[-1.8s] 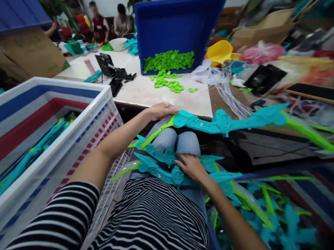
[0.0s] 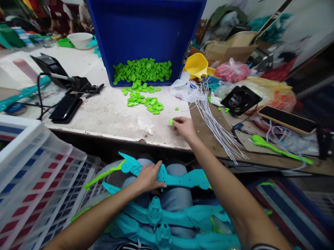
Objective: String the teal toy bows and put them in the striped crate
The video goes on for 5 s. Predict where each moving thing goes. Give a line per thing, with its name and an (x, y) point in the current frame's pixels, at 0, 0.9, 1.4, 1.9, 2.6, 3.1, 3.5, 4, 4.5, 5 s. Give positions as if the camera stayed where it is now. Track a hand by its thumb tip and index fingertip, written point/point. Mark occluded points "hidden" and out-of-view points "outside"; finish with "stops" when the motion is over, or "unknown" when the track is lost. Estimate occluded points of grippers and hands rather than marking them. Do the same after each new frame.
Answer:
small green plastic cap: (171, 122) (164, 173) (160, 176) (160, 175) hidden hidden hidden hidden hidden hidden
small green plastic cap: hidden hidden hidden hidden (171, 125) (174, 136) (166, 180) (165, 178) (162, 177) (159, 176)
left hand: (165, 186)/(161, 160) (163, 164)/(163, 168) (166, 173)/(161, 171) (162, 170)/(163, 166) (161, 177)/(164, 170) (170, 174)/(164, 173) (172, 168)/(161, 172) (169, 177)/(161, 173) (166, 182)/(163, 175) (154, 188)/(165, 180)
right hand: (172, 122)/(171, 119) (166, 176)/(162, 172) (160, 178)/(160, 174) (160, 174)/(160, 165) (170, 121)/(169, 125) (171, 135)/(174, 133) (165, 185)/(163, 179) (162, 180)/(166, 168) (160, 185)/(164, 169) (232, 159)/(232, 158)

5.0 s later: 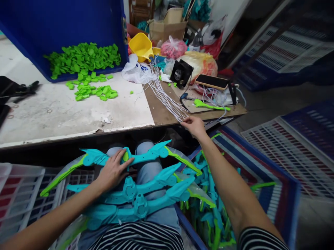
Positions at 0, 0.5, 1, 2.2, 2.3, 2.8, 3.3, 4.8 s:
teal toy bow with green tips: (129, 190) (129, 189) (128, 197) (132, 192) stops
small green plastic cap: (126, 156) (127, 157) (127, 157) (124, 156) (122, 155) (120, 152) hidden hidden
white string: (168, 106) (176, 110) (190, 134) (143, 159) (132, 161) (128, 182) (90, 190) (91, 169)
left hand: (126, 169)/(134, 158) (164, 183)/(166, 168) (175, 179)/(176, 179) (90, 144)/(85, 152) (60, 146)/(52, 157) (99, 179)/(108, 172) (19, 176)/(36, 178) (27, 147)/(41, 146)
right hand: (182, 122)/(182, 122) (194, 127)/(192, 126) (208, 180)/(207, 180) (192, 169)/(204, 156) (190, 164)/(202, 151) (115, 165)/(109, 158) (116, 157)/(109, 153) (74, 145)/(73, 142)

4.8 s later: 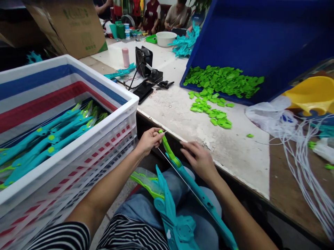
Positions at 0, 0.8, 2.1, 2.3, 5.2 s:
teal toy bow with green tips: (208, 205) (179, 174) (206, 209) (205, 210) hidden
teal toy bow with green tips: (185, 227) (185, 227) hidden hidden (179, 220)
teal toy bow with green tips: (184, 245) hidden hidden hidden (172, 231)
white string: (190, 189) (161, 136) (152, 142) (153, 142) hidden
left hand: (167, 133)/(162, 132) (160, 139)/(164, 139) (154, 141)/(154, 142) (153, 145)/(156, 145) unknown
right hand: (182, 150)/(177, 144) (184, 114)/(186, 117) (155, 142)/(152, 141) (155, 143)/(152, 143) (177, 247)/(170, 224)

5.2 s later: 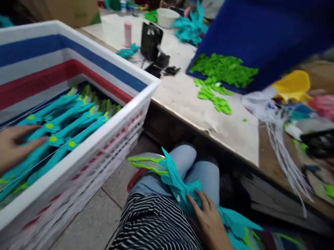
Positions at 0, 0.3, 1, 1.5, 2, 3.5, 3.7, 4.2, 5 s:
teal toy bow with green tips: (194, 192) (197, 197) (204, 175) (205, 174) (209, 174) (212, 175) (208, 174) (211, 173) (216, 173)
teal toy bow with green tips: (188, 201) (194, 211) (193, 204) (197, 206) stops
right hand: (195, 212)/(188, 196) (196, 217)/(194, 203) (207, 171)/(202, 163) (235, 108)/(238, 109) (227, 114)/(226, 110) (207, 175)/(207, 169) (201, 174)/(207, 165) (215, 165)/(214, 161) (242, 147)/(241, 147)

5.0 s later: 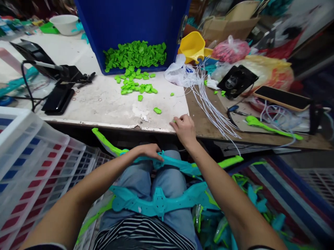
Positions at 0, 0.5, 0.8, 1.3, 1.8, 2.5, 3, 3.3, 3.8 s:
teal toy bow with green tips: (161, 159) (162, 162) (161, 162) (161, 163) (162, 159) (156, 165) stops
teal toy bow with green tips: (159, 203) (159, 203) (159, 203) (159, 203) (159, 203) (159, 201) (159, 194) (157, 194) (157, 197)
small green plastic cap: hidden (173, 125) (172, 132) (161, 163) (159, 164) (156, 164) stops
small green plastic cap: (158, 110) (158, 110) (158, 110) (158, 110) (158, 110) (156, 109) (167, 116) (163, 150) (157, 196)
left hand: (163, 163)/(158, 161) (167, 158)/(159, 157) (167, 154)/(157, 157) (166, 158)/(160, 159) (162, 162)/(158, 159) (156, 201)/(154, 186) (156, 196)/(154, 186) (155, 189)/(153, 190) (161, 191)/(150, 190)
right hand: (171, 123)/(173, 122) (172, 125)/(170, 123) (171, 135)/(168, 131) (162, 166)/(160, 163) (158, 164)/(161, 149) (156, 109)/(155, 106) (167, 117)/(164, 113) (163, 154)/(161, 146) (158, 201)/(154, 195)

